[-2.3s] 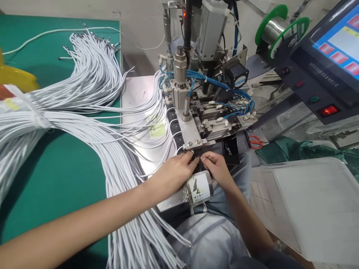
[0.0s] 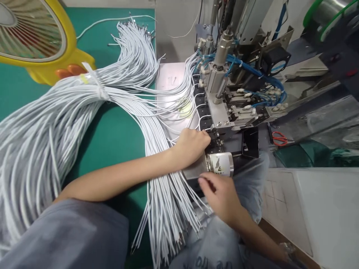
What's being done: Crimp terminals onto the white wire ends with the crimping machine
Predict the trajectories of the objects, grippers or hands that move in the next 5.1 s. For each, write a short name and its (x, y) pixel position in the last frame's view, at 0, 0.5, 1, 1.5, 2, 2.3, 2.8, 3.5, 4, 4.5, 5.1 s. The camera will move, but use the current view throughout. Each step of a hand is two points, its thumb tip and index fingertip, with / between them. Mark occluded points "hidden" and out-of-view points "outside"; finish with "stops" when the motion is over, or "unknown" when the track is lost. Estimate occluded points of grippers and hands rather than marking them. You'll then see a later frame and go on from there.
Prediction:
white wire: (206, 130) (207, 131) (184, 146) (184, 146) (184, 146) (184, 146) (184, 146) (184, 146) (184, 146) hidden hidden
white wire: hidden (190, 186) (189, 186) (227, 176) (234, 152) (233, 151) (233, 152) (231, 150) (217, 139) stops
left hand: (198, 138)/(199, 139) (209, 143)/(204, 149) (228, 176)/(221, 177) (241, 179)/(236, 179) (238, 155)/(234, 160) (240, 157)/(234, 159) (238, 157)/(234, 162) (232, 156)/(231, 157) (209, 143)/(209, 146) (205, 147)/(217, 141) (208, 146)/(216, 142)
right hand: (204, 178)/(202, 181) (193, 189)/(190, 196) (190, 188)/(184, 184) (220, 178)/(215, 181) (250, 154)/(241, 149) (240, 151)/(236, 153) (241, 150)/(233, 154) (240, 146)/(233, 154) (226, 137)/(223, 139) (223, 138)/(223, 143) (222, 137)/(223, 144)

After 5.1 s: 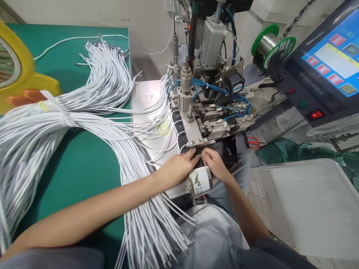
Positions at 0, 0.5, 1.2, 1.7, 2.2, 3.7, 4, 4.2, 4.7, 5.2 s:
white wire: (198, 155) (194, 157) (167, 171) stops
bunch of white wires: hidden hidden (149, 118) (142, 105) (130, 89) (106, 71) (113, 78) (114, 89) (110, 90) (106, 94)
left hand: (188, 164)/(197, 157) (182, 166)/(180, 171) (150, 122)/(156, 115) (154, 104)/(149, 96) (141, 97)/(138, 91) (124, 68)/(122, 65) (133, 79)/(129, 73) (132, 90)/(129, 83) (128, 90)/(125, 86) (153, 128)/(155, 114)
right hand: (202, 153)/(204, 159) (205, 150)/(207, 159) (193, 175)/(193, 182) (192, 175)/(192, 184) (192, 175)/(192, 184) (194, 174)/(192, 181) stops

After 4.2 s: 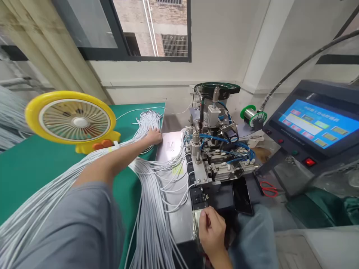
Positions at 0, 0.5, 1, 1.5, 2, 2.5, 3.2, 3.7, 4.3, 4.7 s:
bunch of white wires: (174, 161) (174, 161) (175, 162) (177, 162) (178, 150) (178, 144) (165, 141) (171, 144) (167, 145) (161, 151)
left hand: (164, 139)/(163, 134) (162, 139)/(160, 136) (174, 166)/(176, 155) (185, 161)/(184, 150) (184, 144)/(178, 137) (184, 137)/(182, 134) (174, 136)/(172, 132) (182, 139)/(178, 131) (175, 144)/(174, 139) (167, 151)/(170, 145)

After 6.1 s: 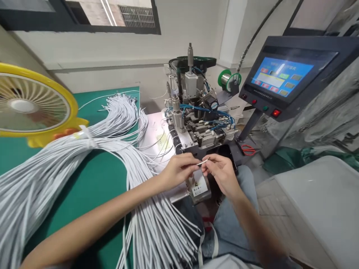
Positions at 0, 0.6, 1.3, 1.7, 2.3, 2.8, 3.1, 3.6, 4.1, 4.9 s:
white wire: (201, 163) (198, 158) (196, 158) (196, 159) (195, 159) (195, 160) (195, 160) (194, 160) (189, 161) (184, 157)
left hand: (200, 165)/(202, 165) (195, 162)/(199, 167) (190, 160)/(193, 163) (193, 163)/(194, 168) (186, 165)/(191, 165) (184, 166)/(193, 161) (186, 166)/(193, 162) (184, 167)/(191, 164) (178, 168)/(179, 173) (177, 163)/(177, 168)
right hand: (206, 160)/(202, 160) (201, 158)/(197, 161) (200, 157)/(199, 165) (199, 155)/(199, 164) (197, 158)/(198, 162) (197, 159)/(197, 162) (195, 159)/(197, 162) (195, 158)/(199, 163) (199, 159)/(192, 159) (204, 165)/(204, 172)

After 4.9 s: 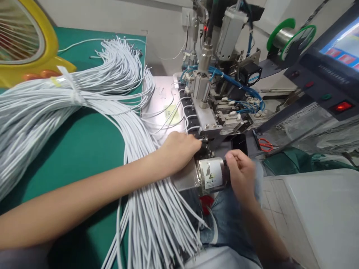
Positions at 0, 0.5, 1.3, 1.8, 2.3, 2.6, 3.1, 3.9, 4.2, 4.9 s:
white wire: (199, 140) (193, 127) (187, 148) (187, 148) (187, 148) (187, 148) hidden hidden hidden hidden
white wire: hidden (186, 203) (235, 170) (236, 174) (232, 176) (230, 171) (221, 151) (211, 145) (210, 145) (203, 141)
left hand: (189, 146)/(188, 151) (195, 139)/(190, 145) (228, 173)/(227, 178) (231, 176)/(232, 180) (230, 177)/(224, 183) (222, 169)/(220, 175) (217, 156)/(213, 160) (199, 151)/(205, 151) (196, 152)/(205, 149) (188, 145)/(188, 151)
right hand: (225, 156)/(222, 164) (190, 204)/(182, 198) (241, 175)/(235, 169) (232, 173)/(230, 173) (233, 175)/(227, 179) (231, 172)/(225, 178) (231, 161)/(225, 159) (213, 144)/(213, 149) (212, 143)/(213, 150) (226, 155)/(225, 165)

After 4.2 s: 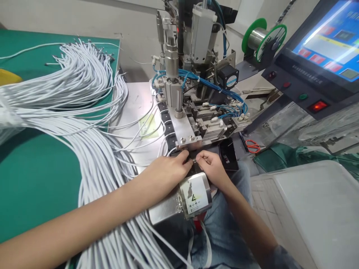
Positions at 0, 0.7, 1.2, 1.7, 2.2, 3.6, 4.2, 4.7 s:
white wire: (192, 160) (183, 158) (171, 141) (171, 142) (166, 162) stops
white wire: hidden hidden (181, 237) (163, 261) (169, 236) (212, 183) (208, 178) (203, 171)
left hand: (177, 170)/(188, 164) (167, 164)/(168, 171) (175, 157)/(167, 164) (173, 155)/(164, 161) (190, 166)/(177, 175) (201, 186)/(214, 188) (200, 186)/(205, 182) (202, 180)/(201, 185)
right hand: (196, 157)/(197, 164) (211, 171)/(210, 183) (183, 230)/(175, 232) outside (167, 239)/(165, 240) (217, 182)/(212, 191) (215, 178)/(212, 193) (208, 168)/(206, 182)

